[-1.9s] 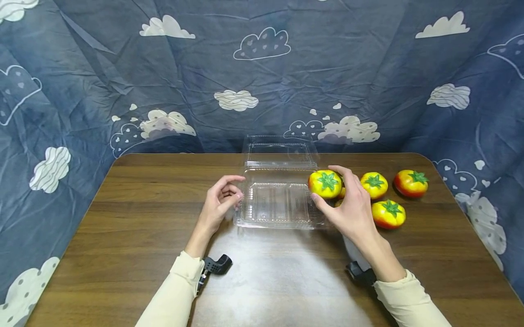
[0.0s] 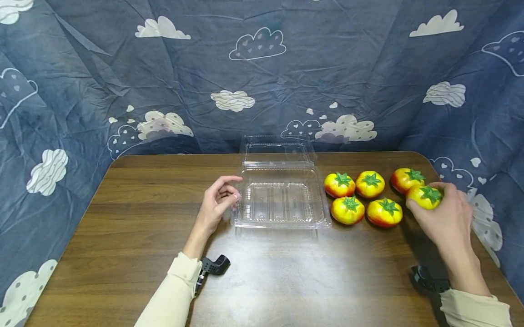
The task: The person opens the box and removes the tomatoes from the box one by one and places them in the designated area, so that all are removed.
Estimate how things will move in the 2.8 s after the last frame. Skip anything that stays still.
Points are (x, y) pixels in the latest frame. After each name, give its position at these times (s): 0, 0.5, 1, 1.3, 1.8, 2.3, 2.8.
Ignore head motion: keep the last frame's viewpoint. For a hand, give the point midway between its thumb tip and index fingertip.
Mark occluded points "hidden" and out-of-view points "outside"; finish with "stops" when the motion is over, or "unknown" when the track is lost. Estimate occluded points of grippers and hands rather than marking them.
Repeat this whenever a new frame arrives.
right hand: (428, 192) (425, 200) (427, 196) (426, 197) (424, 197) (425, 188) (402, 180)

